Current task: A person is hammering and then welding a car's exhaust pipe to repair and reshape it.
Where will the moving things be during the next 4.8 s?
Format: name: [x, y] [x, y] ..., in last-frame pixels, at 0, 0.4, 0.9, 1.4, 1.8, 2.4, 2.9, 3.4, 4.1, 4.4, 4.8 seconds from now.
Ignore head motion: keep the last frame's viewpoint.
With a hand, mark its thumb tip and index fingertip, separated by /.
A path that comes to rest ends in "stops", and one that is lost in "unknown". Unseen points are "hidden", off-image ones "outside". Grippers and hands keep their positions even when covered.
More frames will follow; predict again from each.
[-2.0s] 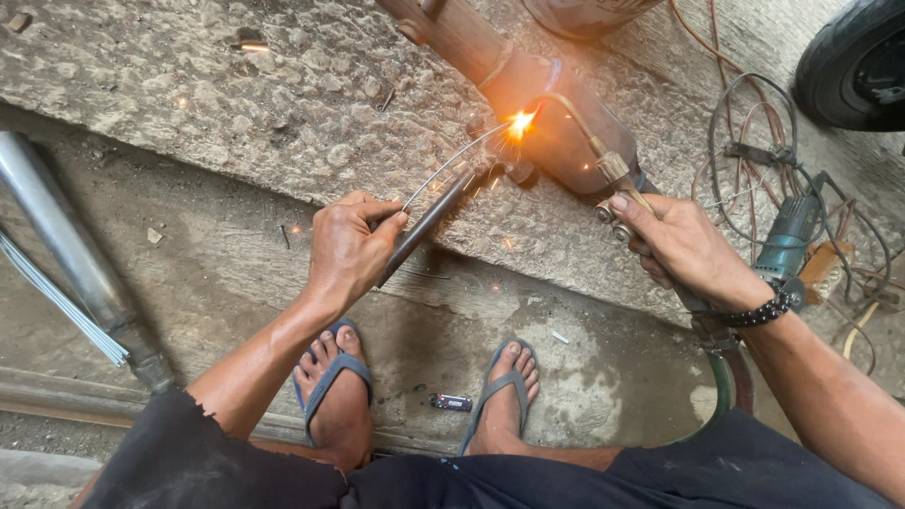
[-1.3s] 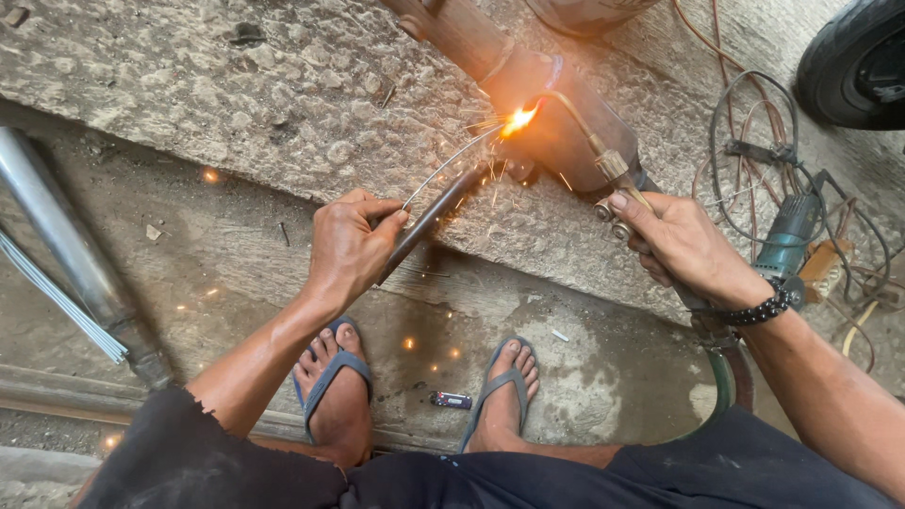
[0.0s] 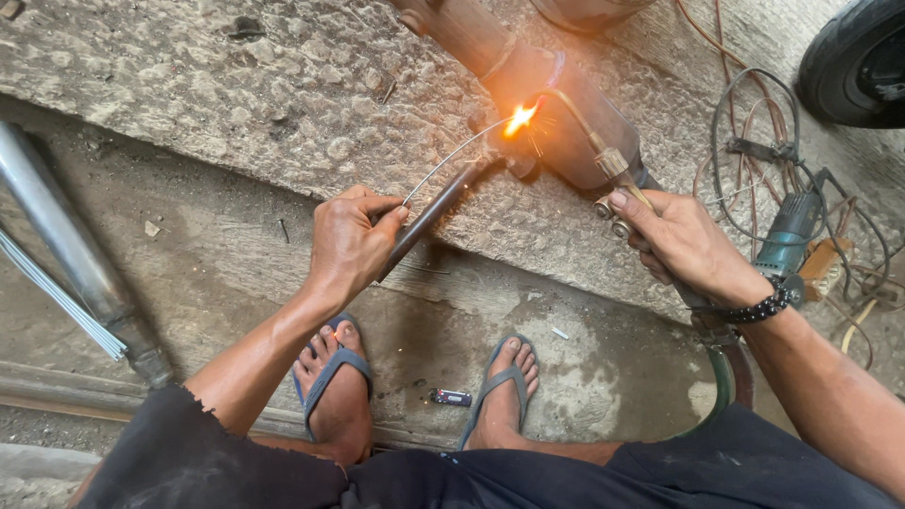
gas welding torch: [632, 189] [632, 191] [632, 190] [629, 189] [629, 191] [628, 189] [606, 208] [528, 252] [520, 240] stops
thin filler wire: [434, 170] [434, 174] [434, 170] [434, 169] [432, 169] [433, 171] [381, 147] [300, 171] stops
left hand: [401, 216]/[408, 210] [405, 216]/[409, 209] [402, 217]/[407, 210] [402, 216]/[409, 210] [399, 216]/[406, 208] [402, 215]/[407, 209] [356, 210]/[360, 196] [262, 211]/[245, 184] outside outside outside
right hand: [614, 202]/[649, 239] [613, 201]/[643, 239] [613, 202]/[647, 238] [611, 201]/[643, 236] [610, 204]/[623, 239] [610, 201]/[629, 237] [593, 224]/[604, 253] [520, 273]/[530, 278] [694, 270]/[701, 278] [671, 258]/[673, 283] [672, 263]/[672, 282]

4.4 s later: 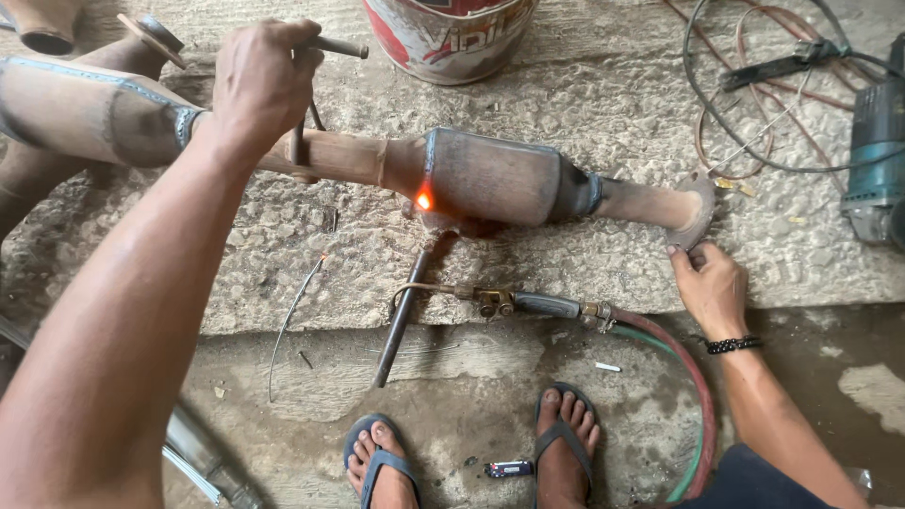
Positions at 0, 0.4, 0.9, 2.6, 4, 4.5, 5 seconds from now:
gas welding torch: [495, 298] [495, 298] [495, 298] [495, 298] [551, 299] [539, 289] [543, 277]
thin filler wire: [287, 320] [287, 320] [287, 320] [287, 320] [266, 333] [313, 314] [346, 305]
rusty car exhaust pipe: [475, 175] [477, 180] [487, 188] [471, 204] [434, 247] stops
left hand: [319, 56]/[324, 41] [329, 48]/[331, 41] [349, 40]/[347, 48] [164, 165]/[176, 194] [239, 409]/[251, 396] [290, 396]/[289, 378] [316, 391]/[322, 370]
right hand: [676, 257]/[691, 285] [683, 261]/[692, 283] [698, 280]/[709, 300] [549, 339]/[550, 289] [534, 354]/[544, 351] [511, 322]/[504, 308] [542, 309]/[535, 302]

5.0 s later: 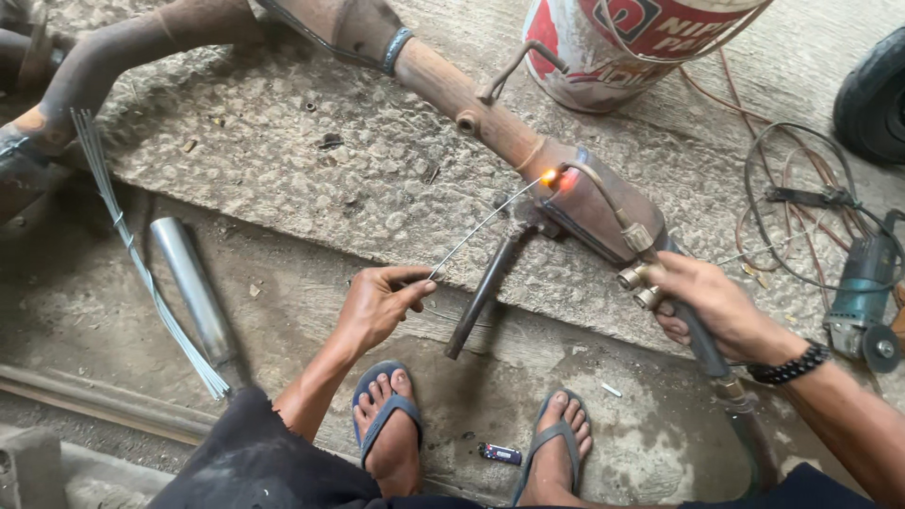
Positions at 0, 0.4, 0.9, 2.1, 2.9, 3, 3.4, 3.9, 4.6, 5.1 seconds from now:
gas welding torch: [653, 266] [664, 257] [675, 248] [668, 250] stops
right hand: [658, 285]/[641, 283] [676, 279]/[656, 280] [664, 267]/[697, 302] [657, 265]/[694, 306] stops

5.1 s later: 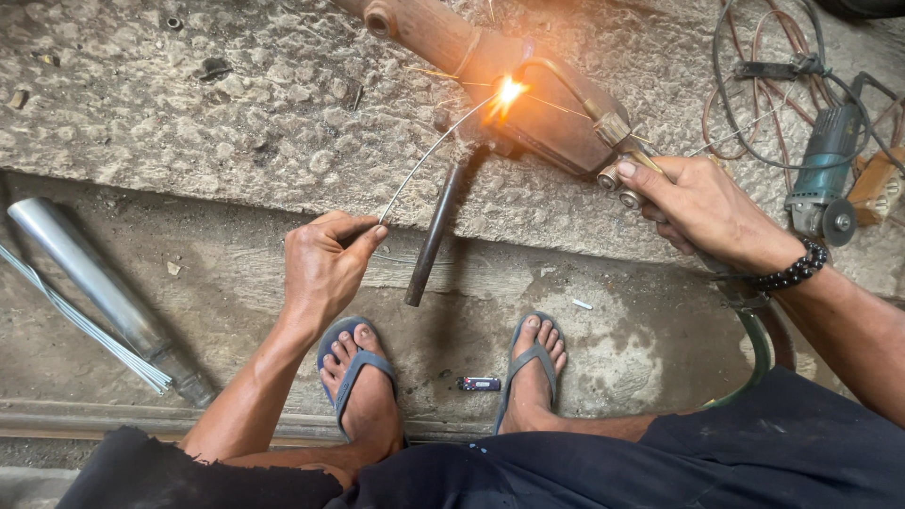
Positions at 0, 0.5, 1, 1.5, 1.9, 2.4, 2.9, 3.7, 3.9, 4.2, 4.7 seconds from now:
right hand: [621, 172]/[665, 217] [621, 174]/[671, 215] [619, 176]/[667, 219] [618, 174]/[669, 215] [618, 176]/[667, 218] [617, 176]/[666, 216] [616, 177]/[666, 216] [613, 178]/[657, 219] [616, 180]/[622, 216] [614, 180]/[638, 221] [614, 180]/[628, 220]

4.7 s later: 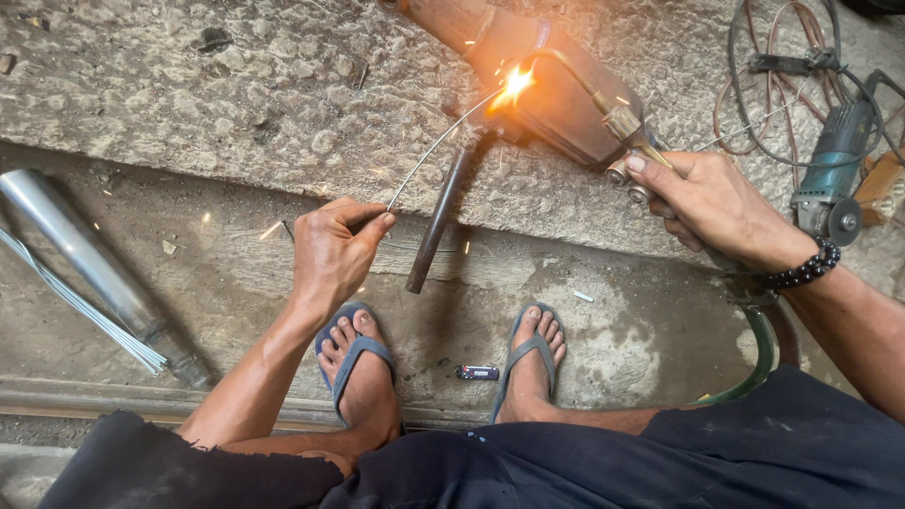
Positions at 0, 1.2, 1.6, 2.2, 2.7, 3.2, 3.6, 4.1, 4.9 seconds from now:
gas welding torch: [646, 148] [640, 154] [640, 155] [639, 154] [639, 154] [633, 159] [633, 166] stops
right hand: [631, 169]/[643, 211] [625, 172]/[670, 215] [624, 173]/[664, 218] [624, 174]/[666, 215] [624, 173]/[671, 215] [642, 179]/[647, 201] [650, 189]/[665, 191] stops

